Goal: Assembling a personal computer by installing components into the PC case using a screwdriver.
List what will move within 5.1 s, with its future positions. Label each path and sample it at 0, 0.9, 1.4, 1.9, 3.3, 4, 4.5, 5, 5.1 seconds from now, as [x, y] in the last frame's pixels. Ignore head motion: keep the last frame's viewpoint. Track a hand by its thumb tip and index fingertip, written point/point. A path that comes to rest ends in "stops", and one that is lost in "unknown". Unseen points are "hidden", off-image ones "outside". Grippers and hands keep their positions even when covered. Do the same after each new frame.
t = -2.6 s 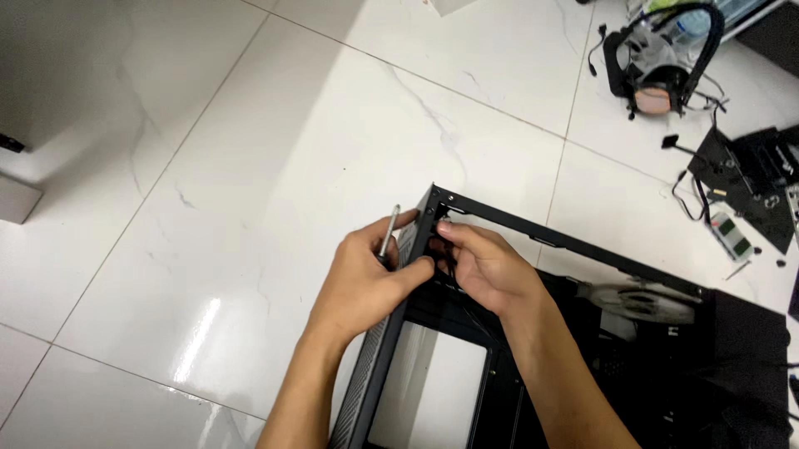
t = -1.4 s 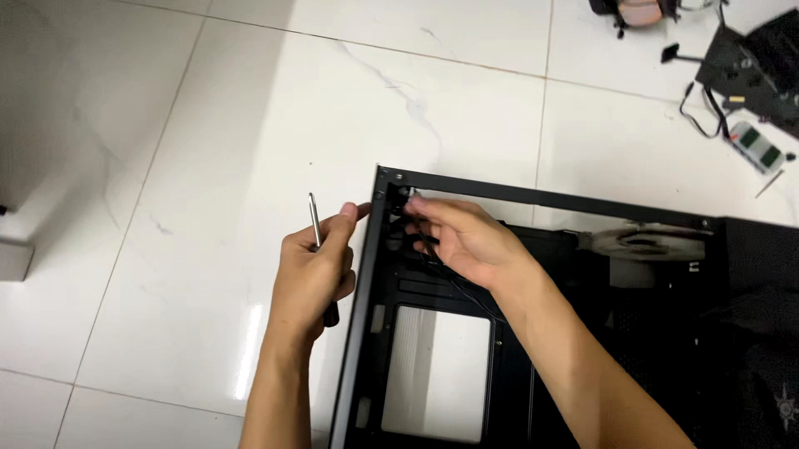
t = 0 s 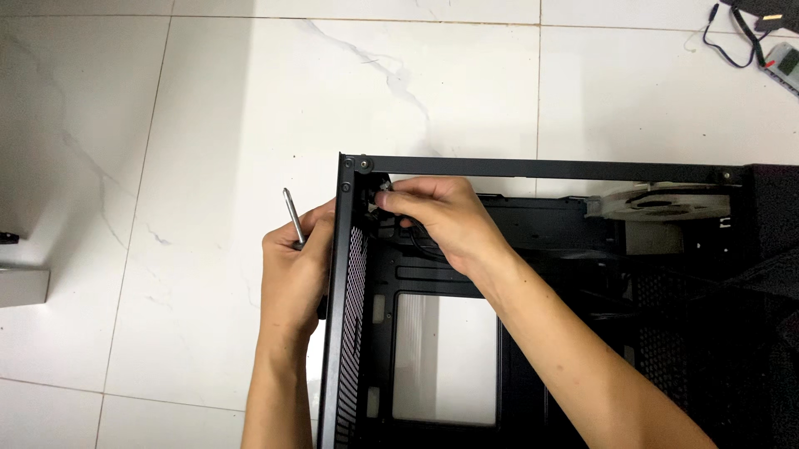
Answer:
small white push-button switch: [385, 187] [384, 188] [387, 186] [384, 189] [374, 198] [369, 198] [364, 196] hidden hidden
left hand: [341, 208]/[355, 207] [334, 193]/[347, 240] [348, 206]/[343, 202] [349, 209]/[346, 204] [349, 206]/[350, 204] [351, 207]/[351, 203] [349, 215]/[355, 214] [348, 213]/[346, 208] [348, 214]/[344, 208]
right hand: [375, 195]/[376, 190] [371, 202]/[375, 191] [393, 198]/[386, 182] [387, 200]/[388, 184] [388, 196]/[385, 192] [383, 195]/[377, 194] [375, 188]/[367, 194] [374, 195]/[368, 187] [375, 196]/[368, 190]

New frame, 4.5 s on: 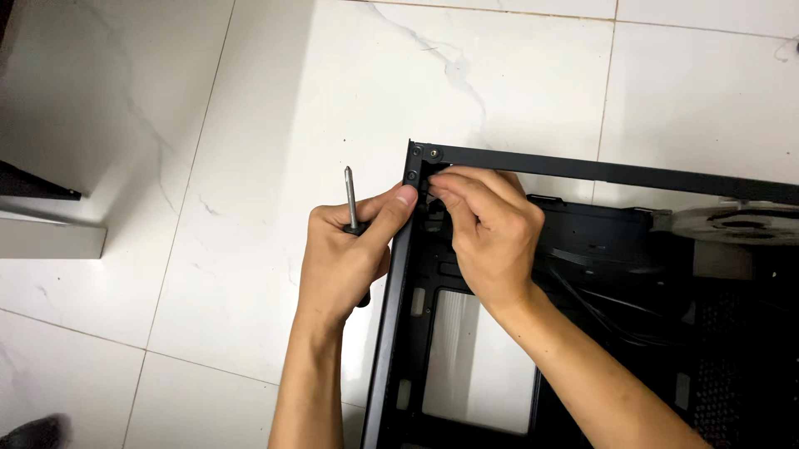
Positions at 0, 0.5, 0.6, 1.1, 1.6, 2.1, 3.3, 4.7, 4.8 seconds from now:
black-handled screwdriver: [356, 233] [352, 236] [351, 236] [356, 239] [361, 239] [339, 236] [294, 258] [570, 210] [566, 216]
left hand: [412, 203]/[415, 203] [414, 201]/[409, 196] [415, 202]/[407, 196] [410, 198]/[404, 191] [411, 201]/[402, 195] [368, 180]/[385, 179] [302, 201]/[356, 196] [385, 234]/[403, 240] [442, 255]/[455, 253]
right hand: [441, 179]/[432, 184] [438, 186]/[433, 177] [438, 186]/[433, 179] [436, 186]/[424, 184] [435, 186]/[424, 187] [436, 191]/[428, 183] [430, 233]/[442, 218] [625, 185]/[604, 196] [630, 196]/[612, 200]

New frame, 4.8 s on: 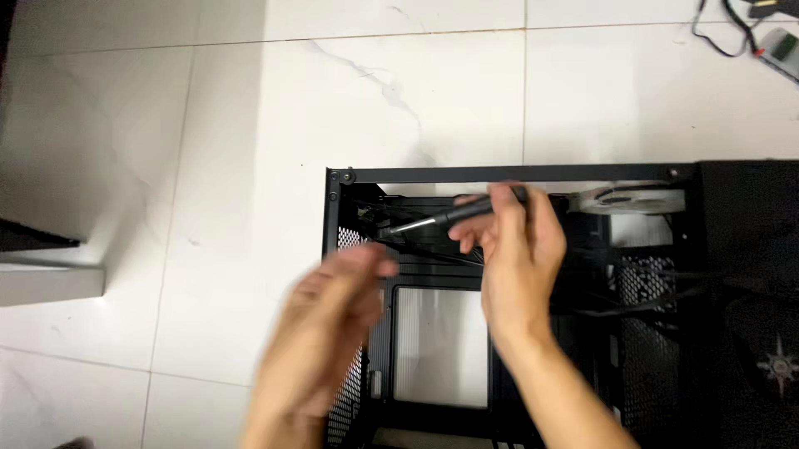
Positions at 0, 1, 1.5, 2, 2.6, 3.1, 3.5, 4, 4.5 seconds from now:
black-handled screwdriver: [458, 213] [439, 220] [430, 221] [428, 224] [427, 229] [428, 227] [425, 224] [424, 221] [432, 235]
left hand: [361, 258]/[376, 255] [369, 225]/[375, 216] [361, 218]/[368, 210] [361, 215]/[360, 222] [366, 221]/[365, 224] [365, 220]/[364, 223] [358, 216]/[355, 226] [357, 211]/[361, 224] [393, 244]/[415, 234]
right hand: [502, 191]/[493, 196] [486, 215]/[476, 210] [473, 218]/[468, 212] [468, 223]/[462, 217] [467, 225]/[460, 223] [468, 222]/[463, 219] [467, 221]/[460, 218] [465, 216]/[459, 210] [461, 217]/[459, 220]

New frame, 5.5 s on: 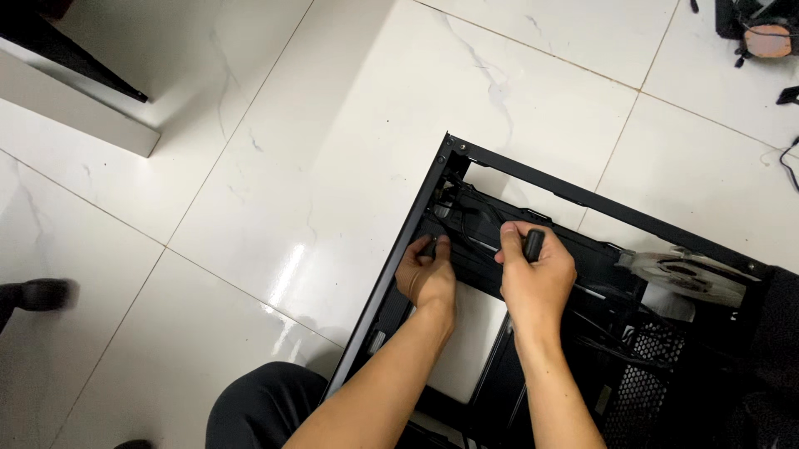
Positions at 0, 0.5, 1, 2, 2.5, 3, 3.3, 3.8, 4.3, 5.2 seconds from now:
black-handled screwdriver: [532, 251] [616, 254] [663, 319] [484, 276] [481, 310] [522, 260] [486, 206] [483, 202] [485, 203] [490, 216]
black PC case: [562, 349] [562, 349] [607, 339] [616, 346] [582, 353] [572, 343] stops
left hand: [448, 243]/[434, 243] [390, 226]/[374, 203] [397, 379]/[400, 291] [436, 276]/[448, 224] [383, 302]/[378, 265] [427, 251]/[457, 247] [423, 250]/[450, 247] [432, 258]/[456, 269] [441, 261]/[457, 274] [460, 181]/[457, 177]
right hand: [509, 228]/[508, 230] [595, 222]/[570, 229] [687, 246]/[698, 274] [462, 259]/[464, 253] [463, 313]/[461, 318] [480, 233]/[478, 228] [450, 185]/[455, 170] [454, 181]/[454, 177] [450, 186]/[450, 181] [465, 170]/[456, 170]

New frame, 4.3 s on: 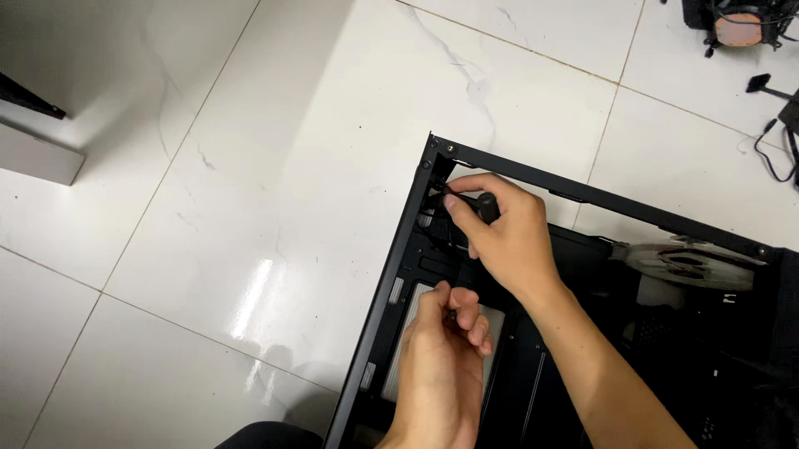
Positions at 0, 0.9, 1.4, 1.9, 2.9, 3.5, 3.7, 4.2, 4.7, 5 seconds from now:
black-handled screwdriver: [489, 217] [493, 230] [499, 231] [498, 234] [494, 218] [486, 215] [487, 216] [497, 216] [483, 230] [486, 231]
left hand: [444, 286]/[465, 300] [463, 195]/[456, 188] [450, 175]/[449, 179] [445, 180]/[442, 183] [453, 183]/[449, 185] [452, 186]/[442, 188] [445, 188]/[442, 188] [446, 191]/[449, 187] [441, 193]/[439, 194] [440, 190]/[440, 187]
right hand: [448, 199]/[446, 193] [461, 179]/[450, 179] [459, 182]/[452, 178] [456, 183]/[453, 178] [464, 192]/[451, 180] [462, 196]/[448, 183] [461, 195]/[447, 184] [464, 196]/[453, 183] [458, 203]/[441, 193] [454, 214]/[439, 190]

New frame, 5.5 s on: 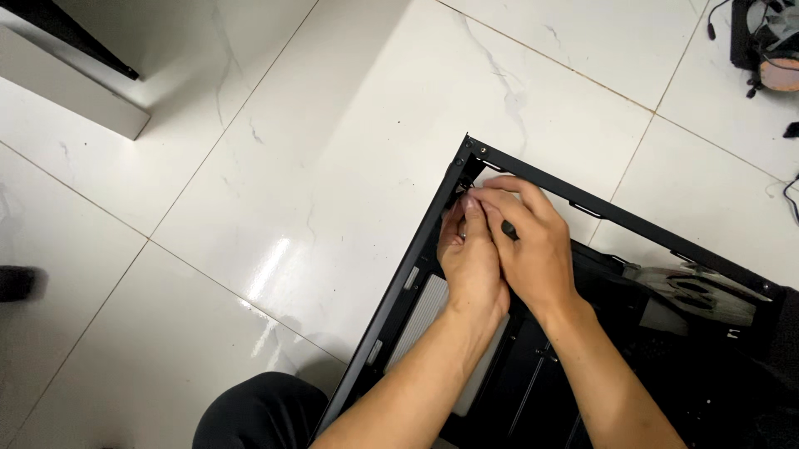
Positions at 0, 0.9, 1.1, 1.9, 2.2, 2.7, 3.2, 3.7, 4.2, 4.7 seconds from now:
black-handled screwdriver: [512, 234] [502, 227] [517, 228] [521, 224] [527, 229] [526, 228] [524, 231] [523, 229] [548, 245] [563, 293]
small white push-button switch: hidden hidden hidden hidden hidden hidden hidden hidden [489, 207] [472, 245]
left hand: [473, 190]/[477, 193] [463, 203]/[472, 207] [461, 200]/[469, 207] [458, 195]/[462, 208] [457, 193]/[461, 208] [457, 193]/[460, 213] [464, 192]/[465, 216] [479, 190]/[477, 201] [495, 205]/[491, 223] [476, 259]/[478, 262]
right hand: [485, 204]/[469, 192] [478, 202]/[476, 204] [482, 201]/[478, 200] [486, 206]/[482, 197] [489, 210]/[485, 199] [491, 215]/[485, 196] [488, 214]/[482, 206] [487, 214]/[480, 211] [509, 227]/[505, 231] [513, 269]/[517, 260]

